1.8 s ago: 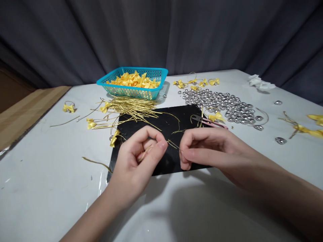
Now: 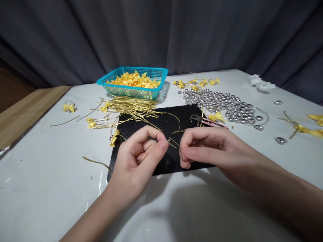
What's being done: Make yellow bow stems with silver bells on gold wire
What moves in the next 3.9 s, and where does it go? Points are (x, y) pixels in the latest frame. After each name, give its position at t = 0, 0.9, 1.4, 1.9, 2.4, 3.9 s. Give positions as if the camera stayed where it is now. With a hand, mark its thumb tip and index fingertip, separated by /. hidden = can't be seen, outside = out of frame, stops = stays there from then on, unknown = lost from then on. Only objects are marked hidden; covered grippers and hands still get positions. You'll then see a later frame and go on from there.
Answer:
right hand: (176, 156)/(186, 162) (176, 157)/(187, 163) (177, 157)/(188, 163) (175, 155)/(188, 162) (175, 155)/(188, 162) (178, 138)/(179, 147)

